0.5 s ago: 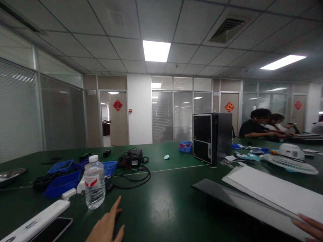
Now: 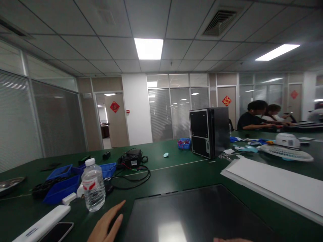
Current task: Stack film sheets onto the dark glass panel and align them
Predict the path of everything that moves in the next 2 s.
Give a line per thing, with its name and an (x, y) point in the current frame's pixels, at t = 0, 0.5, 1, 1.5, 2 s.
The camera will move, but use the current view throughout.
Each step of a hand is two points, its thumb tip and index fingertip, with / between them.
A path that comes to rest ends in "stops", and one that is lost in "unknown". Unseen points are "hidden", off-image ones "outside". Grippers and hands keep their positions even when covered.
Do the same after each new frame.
white film sheet: (280, 185) (281, 184) (273, 195) (208, 209) (176, 212)
left hand: (120, 215)/(124, 203) (126, 227)/(132, 213) (126, 223)/(127, 213) (127, 227)/(130, 210) (122, 232)/(129, 212)

